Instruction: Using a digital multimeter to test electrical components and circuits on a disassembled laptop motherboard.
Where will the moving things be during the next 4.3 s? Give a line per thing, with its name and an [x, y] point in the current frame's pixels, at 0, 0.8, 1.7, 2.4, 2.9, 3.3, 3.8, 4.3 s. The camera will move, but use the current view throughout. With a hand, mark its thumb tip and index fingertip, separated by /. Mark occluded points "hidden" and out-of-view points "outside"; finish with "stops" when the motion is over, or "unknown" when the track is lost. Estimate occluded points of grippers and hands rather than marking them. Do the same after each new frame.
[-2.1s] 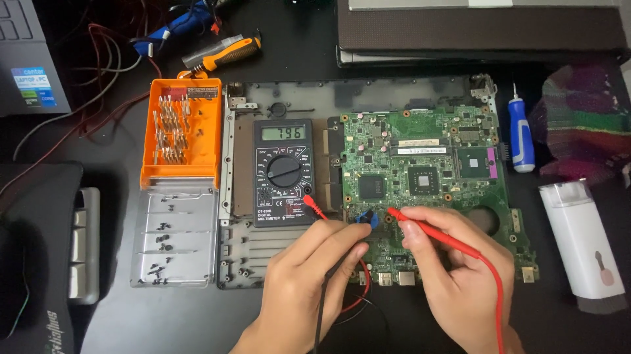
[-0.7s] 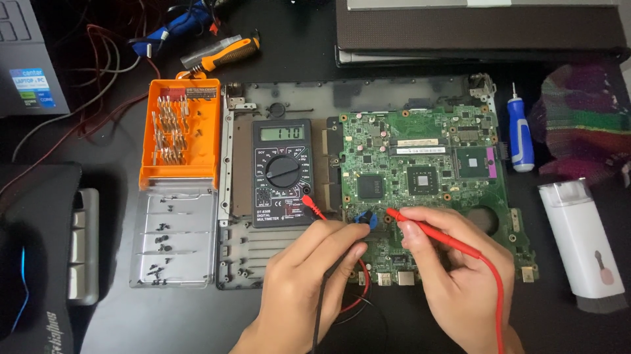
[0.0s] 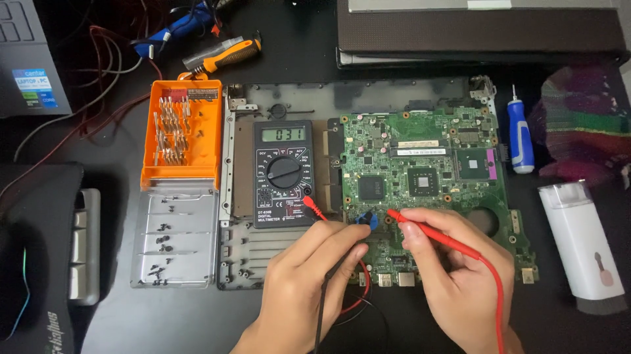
red multimeter probe: [435, 234] [435, 235] [435, 235] [442, 205] [409, 164] stops
black multimeter probe: [339, 263] [339, 263] [339, 263] [324, 258] [329, 254] [334, 252] stops
left hand: [361, 246]/[367, 231] [362, 247]/[368, 231] [362, 248]/[368, 232] [344, 245]/[350, 221] [343, 236]/[346, 219] stops
right hand: [410, 226]/[403, 216] [409, 226]/[403, 218] [410, 226]/[404, 218] [410, 204]/[403, 197] [387, 166]/[381, 178] stops

